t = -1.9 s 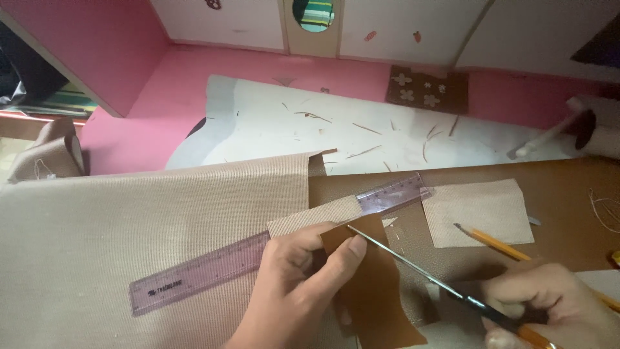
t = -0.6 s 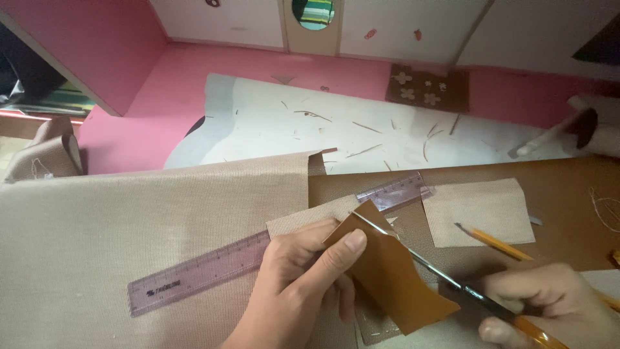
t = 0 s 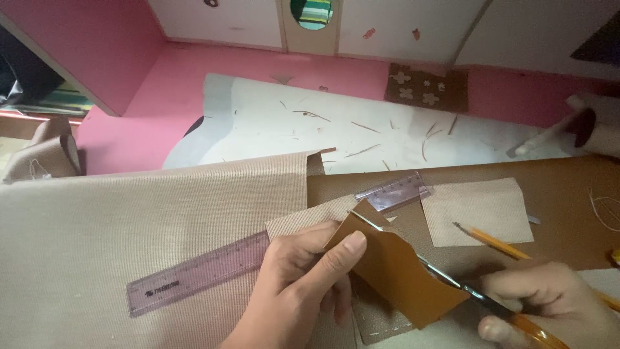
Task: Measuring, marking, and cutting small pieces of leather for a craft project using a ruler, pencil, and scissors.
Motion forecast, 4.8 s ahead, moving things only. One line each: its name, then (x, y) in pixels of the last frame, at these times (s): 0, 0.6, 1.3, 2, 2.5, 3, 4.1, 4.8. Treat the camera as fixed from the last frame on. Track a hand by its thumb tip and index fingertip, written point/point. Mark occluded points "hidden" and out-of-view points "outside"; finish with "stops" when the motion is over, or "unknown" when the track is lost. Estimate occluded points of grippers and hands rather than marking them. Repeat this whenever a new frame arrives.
orange-handled scissors: (471, 291) (484, 308) (498, 319) (470, 300) (463, 296) stops
wavy-edged brown leather piece: (397, 271) (418, 271) (428, 269) (428, 262) (426, 253) (427, 253) (431, 258) (419, 257)
left hand: (362, 240)/(351, 289) (367, 242)/(348, 296) (361, 238)/(364, 272) (361, 239)/(367, 268) (360, 239)/(362, 274) (362, 241)/(362, 278) (351, 235)/(347, 251) (349, 234)/(347, 256)
right hand: (477, 325)/(512, 326) (471, 331)/(531, 321) (473, 332)/(514, 335) (467, 329)/(515, 331) (465, 329)/(500, 331) (465, 329)/(526, 319) (468, 329)/(514, 325) (468, 334)/(531, 319)

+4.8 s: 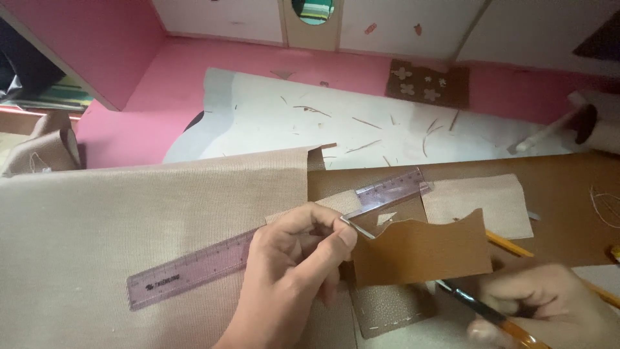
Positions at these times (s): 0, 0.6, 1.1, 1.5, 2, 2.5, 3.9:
orange-handled scissors: (463, 296) (486, 199) (490, 217) (493, 222) stops
wavy-edged brown leather piece: (420, 252) (382, 234) (396, 285) (372, 270) (390, 274) (391, 279) (319, 212)
stitched brown leather pouch: (391, 303) (391, 303) (391, 303) (391, 303) (391, 303) (391, 303) (387, 285)
left hand: (351, 229)/(348, 251) (356, 238)/(350, 253) (356, 259)/(350, 269) (355, 236)/(358, 237) (377, 296)/(407, 238) (371, 277)/(393, 221) (308, 214)/(312, 253)
right hand: (468, 330)/(530, 315) (492, 235)/(502, 213) (470, 287)/(444, 233) (410, 336)/(398, 301) (415, 319)/(417, 241) (411, 327)/(399, 264) (413, 337)/(405, 292)

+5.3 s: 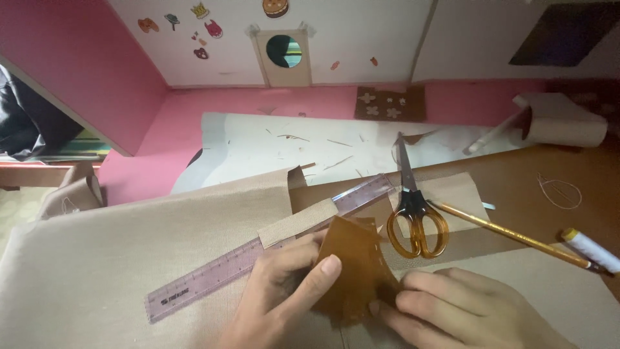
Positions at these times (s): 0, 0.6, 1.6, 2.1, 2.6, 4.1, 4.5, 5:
wavy-edged brown leather piece: (349, 267) (332, 255) (393, 211) (379, 219) (381, 225) (402, 225) (405, 224) (407, 224)
stitched brown leather pouch: (373, 276) (368, 269) (414, 218) (411, 233) (413, 250) (417, 262) (420, 258) (421, 255)
left hand: (337, 258)/(336, 296) (330, 251)/(337, 276) (387, 211)/(392, 195) (366, 198)/(384, 214) (370, 201)/(388, 211) (371, 205)/(381, 236) (370, 205)/(385, 235) (375, 211)/(382, 244)
right hand: (410, 317)/(381, 303) (407, 279)/(435, 337) (429, 221)/(429, 247) (420, 248)/(424, 255) (418, 249)/(402, 243) (441, 214)/(421, 244) (446, 209)/(421, 236) (446, 207)/(421, 231)

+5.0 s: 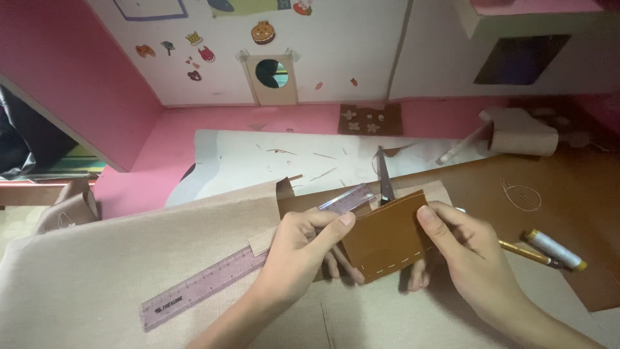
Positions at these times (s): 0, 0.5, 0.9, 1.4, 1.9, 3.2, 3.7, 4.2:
wavy-edged brown leather piece: (384, 229) (388, 227) (388, 230) (365, 289) (361, 272) (356, 262) stops
stitched brown leather pouch: (389, 252) (392, 249) (395, 256) (384, 301) (377, 286) (374, 276) stops
left hand: (354, 217)/(362, 248) (355, 216)/(370, 222) (360, 223)/(374, 233) (382, 259)/(384, 266) (372, 242)/(378, 238) (367, 237)/(365, 225) (369, 236)/(373, 235) (370, 240)/(367, 227)
right hand: (419, 212)/(398, 236) (424, 208)/(404, 240) (424, 208)/(404, 241) (394, 249)/(399, 287) (395, 241)/(395, 280) (414, 225)/(395, 237) (395, 245)/(385, 259) (399, 241)/(385, 259)

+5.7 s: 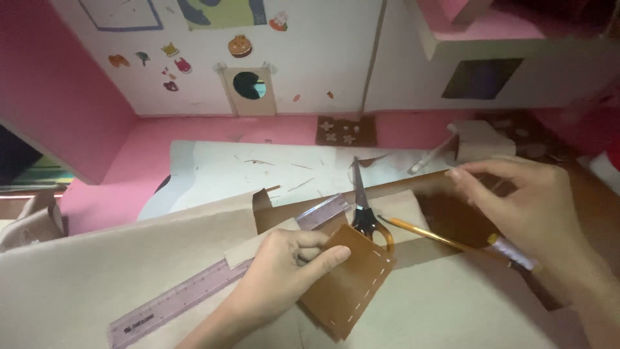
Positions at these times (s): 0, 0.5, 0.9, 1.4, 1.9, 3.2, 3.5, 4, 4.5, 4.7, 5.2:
wavy-edged brown leather piece: (339, 276) (333, 277) (336, 279) (338, 281) (340, 322) (344, 320) stops
stitched brown leather pouch: (355, 288) (348, 286) (349, 289) (352, 290) (358, 323) stops
needle with white thread: (486, 203) (486, 203) (486, 203) (482, 197) (481, 195) (398, 238) (389, 242) (390, 230) (395, 233) (400, 241) (402, 223)
left hand: (346, 250)/(313, 275) (345, 249)/(325, 273) (347, 253)/(316, 277) (350, 254)/(303, 271) (355, 308)/(344, 313) (393, 234)/(399, 222) (386, 238)/(397, 224) (388, 228)/(391, 231) (390, 228)/(390, 235) (393, 240)/(393, 246) (378, 253)/(375, 258)
right hand: (456, 176)/(451, 181) (511, 174)/(504, 170) (486, 194)/(485, 189) (480, 200)/(480, 198) (484, 203)/(486, 203) (402, 233)/(408, 235) (398, 235)/(405, 234) (400, 232)/(399, 214) (396, 234)/(392, 228) (400, 228)/(404, 236) (419, 206)/(420, 215)

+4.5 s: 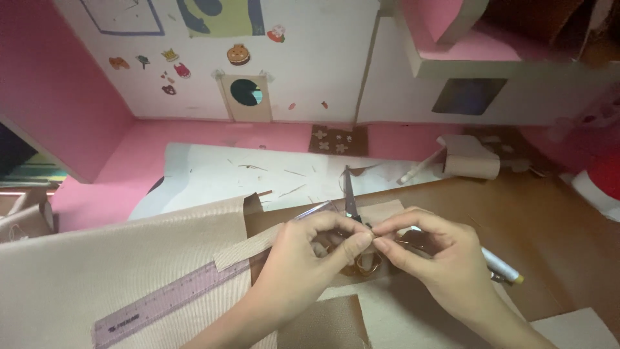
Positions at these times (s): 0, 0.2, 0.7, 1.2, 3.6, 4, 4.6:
needle with white thread: (373, 240) (377, 249) (380, 232) (361, 205) (403, 206) (379, 256) (374, 253)
left hand: (371, 237)/(372, 243) (374, 248)/(374, 254) (360, 261)/(357, 266) (302, 215)/(303, 217) unknown
right hand: (378, 243)/(374, 237) (383, 238)/(386, 245) (401, 216)/(403, 225) (425, 200)/(427, 205) (406, 210)/(403, 210) (375, 254)/(373, 258) (375, 258)/(375, 266)

